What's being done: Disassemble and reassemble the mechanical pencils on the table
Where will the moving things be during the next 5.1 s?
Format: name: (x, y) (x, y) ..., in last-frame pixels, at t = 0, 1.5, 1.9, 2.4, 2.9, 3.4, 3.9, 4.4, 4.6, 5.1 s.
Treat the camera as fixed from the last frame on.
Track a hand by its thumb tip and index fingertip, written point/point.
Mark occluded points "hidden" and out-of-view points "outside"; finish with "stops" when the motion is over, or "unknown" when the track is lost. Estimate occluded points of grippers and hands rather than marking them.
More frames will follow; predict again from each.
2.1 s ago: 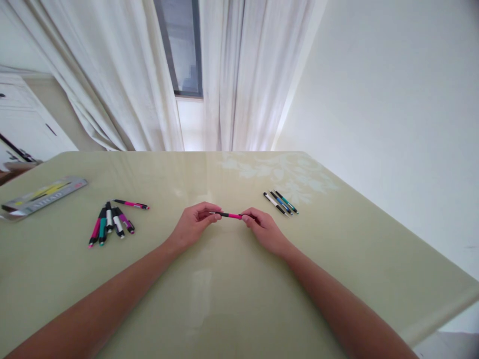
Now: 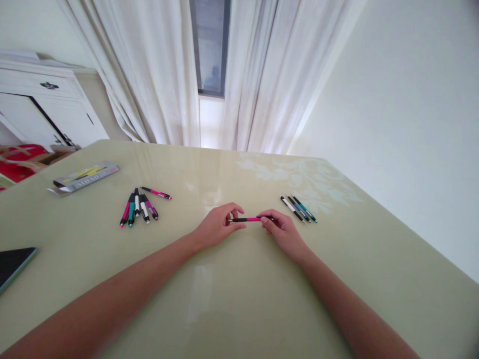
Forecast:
pink and black mechanical pencil: (251, 219) (254, 217) (259, 216) (264, 223) (266, 220) (267, 219) (263, 225) (260, 221) (259, 221) (258, 225)
black pencil grip section: (239, 219) (242, 219) (230, 217) (231, 222) (225, 214) (223, 213) (228, 220) (233, 259) (233, 255) (228, 215)
left hand: (244, 220)/(242, 222) (243, 221)/(249, 211) (241, 218)/(241, 219) (243, 226)/(250, 225) (238, 212)/(237, 216) (237, 216)/(235, 211) (242, 222)/(244, 222) (236, 291)/(242, 287) (242, 274)/(240, 278) (250, 225)/(245, 225)
right hand: (261, 218)/(257, 219) (264, 214)/(260, 213) (267, 212)/(264, 213) (253, 228)/(256, 227) (261, 215)/(261, 219) (265, 212)/(264, 217) (253, 226)/(252, 227) (259, 222)/(256, 219) (259, 222)/(257, 219) (256, 230)/(259, 226)

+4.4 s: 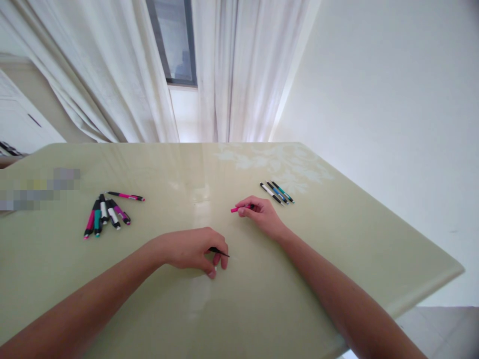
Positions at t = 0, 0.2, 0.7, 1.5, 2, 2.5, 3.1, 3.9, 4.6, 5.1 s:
pink and black mechanical pencil: (239, 209) (238, 209) (235, 213) (233, 213) (235, 211) (231, 216) (231, 216) (229, 215) (233, 218) (231, 219)
black pencil grip section: (214, 249) (214, 246) (205, 208) (206, 209) (211, 213) (216, 218) (215, 216) (214, 215) (221, 218) (220, 218)
left hand: (219, 278)/(225, 274) (223, 262)/(222, 266) (227, 215)/(224, 215) (228, 212)/(226, 214) (222, 209)/(225, 213) (222, 219)/(227, 220) (226, 219)/(228, 224) (227, 218)/(226, 216) (231, 221)/(233, 223) (232, 223)/(232, 220)
right hand: (238, 210)/(236, 208) (237, 210)/(237, 207) (233, 218)/(237, 214) (232, 219)/(232, 214) (234, 216)/(235, 210) (229, 220)/(228, 217) (232, 221)/(229, 220) (231, 217)/(228, 219) (233, 219)/(234, 219) (233, 220)/(233, 223)

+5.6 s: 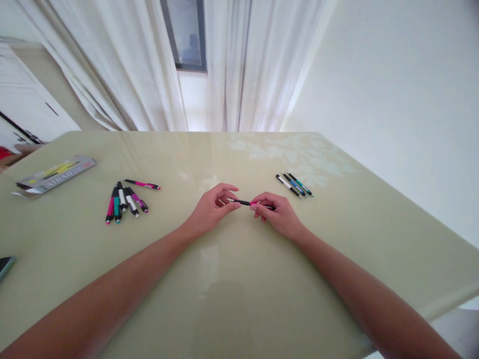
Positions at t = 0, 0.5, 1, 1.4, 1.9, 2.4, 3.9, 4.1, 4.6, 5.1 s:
pink and black mechanical pencil: (252, 204) (253, 203) (254, 201) (254, 201) (254, 203) (300, 172) (285, 187) stops
pink and black mechanical pencil: (142, 183) (142, 183) (142, 183) (142, 183) (142, 183) hidden (247, 205) (244, 212) (249, 204) (249, 204)
black pencil grip section: (242, 202) (244, 202) (245, 201) (246, 201) (245, 203) (289, 167) (291, 195) stops
left hand: (240, 201)/(239, 193) (236, 197)/(234, 206) (238, 197)/(237, 198) (239, 198)/(240, 206) (238, 201)/(238, 208) (211, 172)/(207, 170) (246, 210)/(247, 207) (249, 216)/(252, 208) (241, 203)/(241, 213) (244, 203)/(240, 206)
right hand: (251, 206)/(252, 206) (253, 202)/(249, 205) (254, 201)/(248, 204) (255, 201)/(251, 204) (253, 201)/(252, 210) (297, 172)/(299, 171) (250, 205)/(254, 211) (253, 207)/(252, 209) (254, 206)/(253, 210) (255, 202)/(256, 209)

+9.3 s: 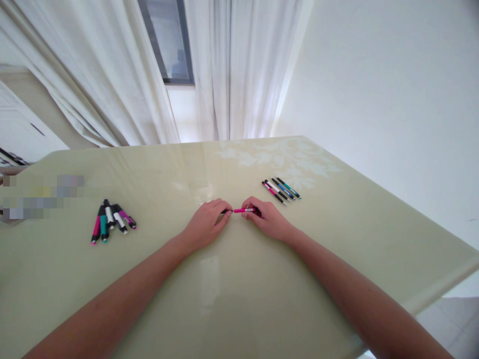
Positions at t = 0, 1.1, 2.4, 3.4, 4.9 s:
pink and black mechanical pencil: (240, 210) (240, 211) (240, 210) (243, 210) (263, 198)
left hand: (231, 212)/(232, 215) (232, 213)/(228, 215) (223, 211)/(233, 212) (234, 211)/(216, 221) (227, 211)/(237, 208)
right hand: (244, 214)/(243, 213) (244, 214)/(243, 214) (243, 213)/(243, 214) (243, 214)/(238, 210) (255, 196)/(254, 197)

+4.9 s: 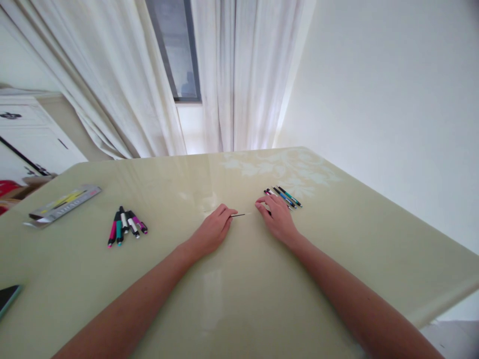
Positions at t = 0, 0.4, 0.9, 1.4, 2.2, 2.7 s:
thin dark pencil refill tube: (237, 214) (242, 213) (248, 207) (248, 206) (237, 224) (238, 222)
left hand: (231, 218)/(240, 216) (231, 214)/(231, 217) (232, 218)/(240, 218) (233, 221)/(235, 221) (235, 223)/(237, 224) (227, 220)/(241, 205)
right hand: (257, 205)/(256, 206) (250, 213)/(250, 217) (239, 223)/(241, 221) (243, 221)/(243, 222) (238, 229)/(238, 228) (241, 221)/(243, 220)

